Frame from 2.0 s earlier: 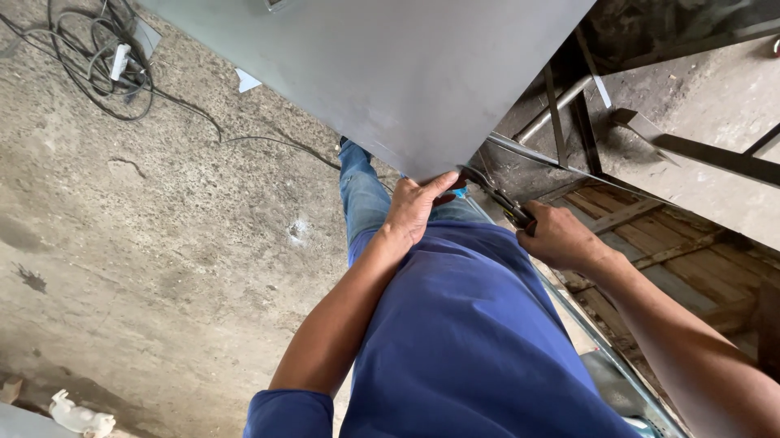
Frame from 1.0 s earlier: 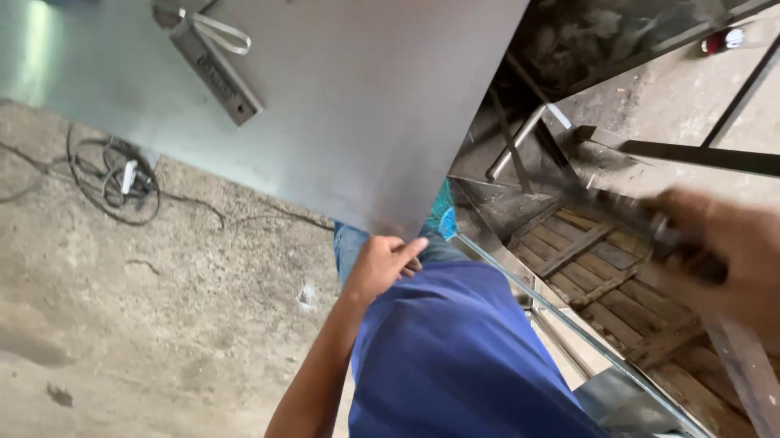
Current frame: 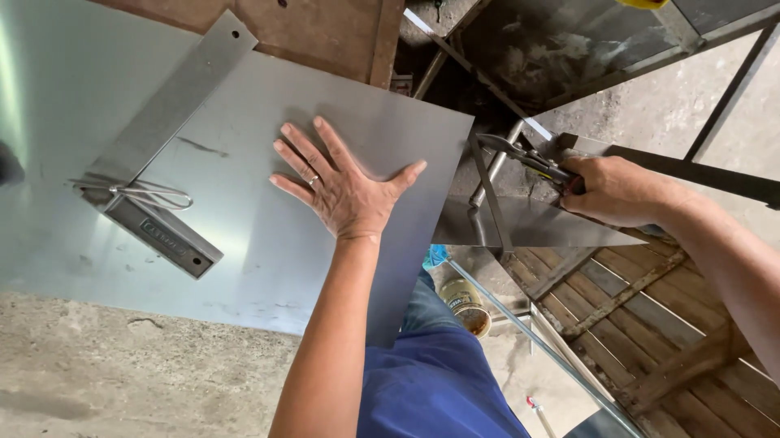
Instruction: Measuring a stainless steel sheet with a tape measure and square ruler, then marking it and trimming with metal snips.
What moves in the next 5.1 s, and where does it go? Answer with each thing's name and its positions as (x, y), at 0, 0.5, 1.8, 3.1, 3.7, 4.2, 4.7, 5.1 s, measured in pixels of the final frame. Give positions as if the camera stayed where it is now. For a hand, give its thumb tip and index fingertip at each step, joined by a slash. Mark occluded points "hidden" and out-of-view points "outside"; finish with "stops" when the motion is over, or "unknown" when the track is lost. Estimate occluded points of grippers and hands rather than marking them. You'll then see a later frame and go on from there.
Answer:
red-handled metal snips: (542, 165) (535, 158) (532, 156) (334, 236) (80, 411) (185, 427) outside (27, 419)
steel square ruler with scriber: (134, 201) (134, 201) (134, 201) (134, 201) (138, 215) (206, 166) outside outside
left hand: (422, 165)/(314, 119) (422, 165)/(315, 119) (424, 163)/(317, 118) (215, 390)/(206, 375) outside/(25, 427) (169, 424)/(188, 436) outside (5, 421)/(21, 431)
right hand: (562, 200)/(565, 183) (559, 190)/(563, 175) (560, 183)/(558, 170) (347, 300)/(337, 240) (123, 265)/(142, 206) (173, 178)/(218, 157) unknown

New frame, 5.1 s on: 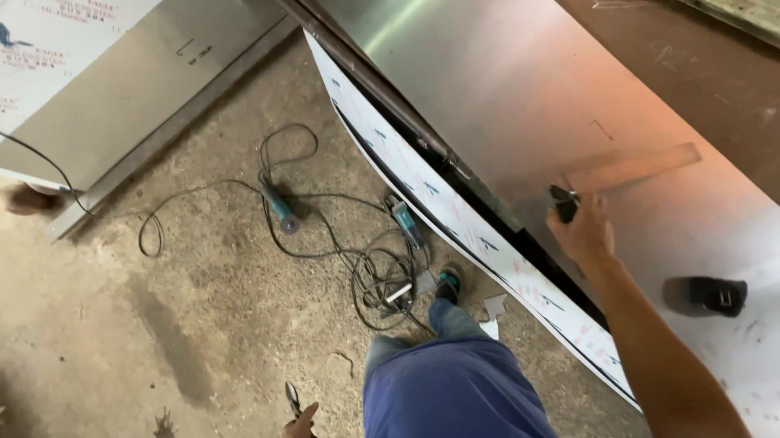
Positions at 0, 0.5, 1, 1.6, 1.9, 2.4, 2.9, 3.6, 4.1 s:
red-handled metal snips: (296, 408) (278, 292) (341, 29) (400, 5) (389, 10) stops
steel square ruler with scriber: (570, 201) (544, 152) stops
green marker: hidden hidden hidden hidden outside outside outside (434, 82) (550, 230)
left hand: (317, 404)/(308, 421) (295, 260)/(282, 277) (353, 20)/(340, 1) outside outside outside outside (404, 98)/(402, 102) (379, 122)/(373, 124)
right hand: (553, 217)/(581, 203) (530, 159)/(558, 158) (477, 82)/(515, 83) (481, 44)/(524, 57) (482, 43)/(524, 56) (483, 50)/(526, 60) (480, 48)/(522, 61) (430, 87)/(418, 102) (563, 253)/(545, 250)

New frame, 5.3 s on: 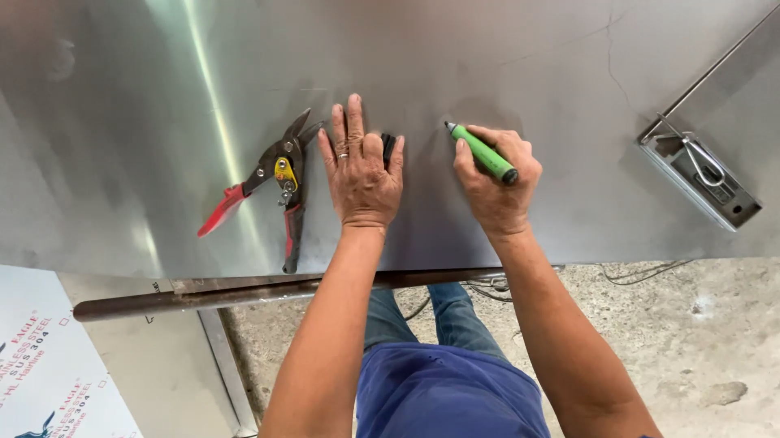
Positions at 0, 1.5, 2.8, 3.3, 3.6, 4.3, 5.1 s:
green marker: (483, 153) (474, 152) (477, 162) (481, 160) (536, 156) (563, 148) (567, 153)
right hand: (460, 143)/(470, 128) (461, 142)/(466, 126) (465, 153)/(469, 142) (465, 151)/(470, 143) (521, 141)/(522, 133) (538, 135)/(545, 129) (538, 139)/(543, 137)

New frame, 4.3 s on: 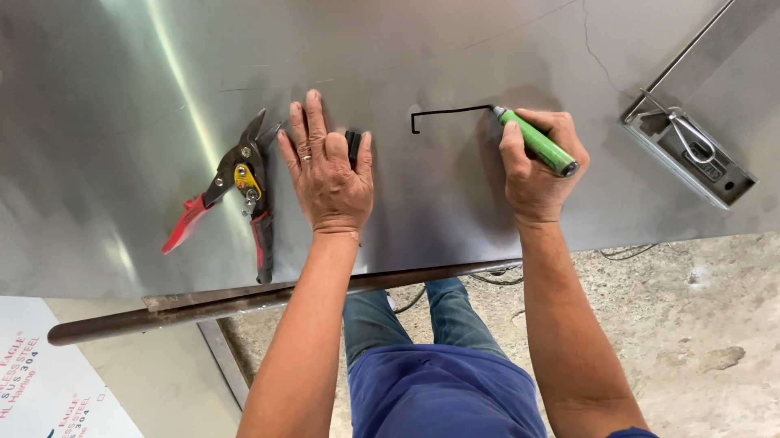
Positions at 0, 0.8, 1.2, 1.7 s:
green marker: (535, 141) (538, 147) (553, 142) (572, 132)
right hand: (514, 123)/(521, 116) (514, 128)/(519, 125) (535, 125)/(533, 118) (548, 114)/(558, 101)

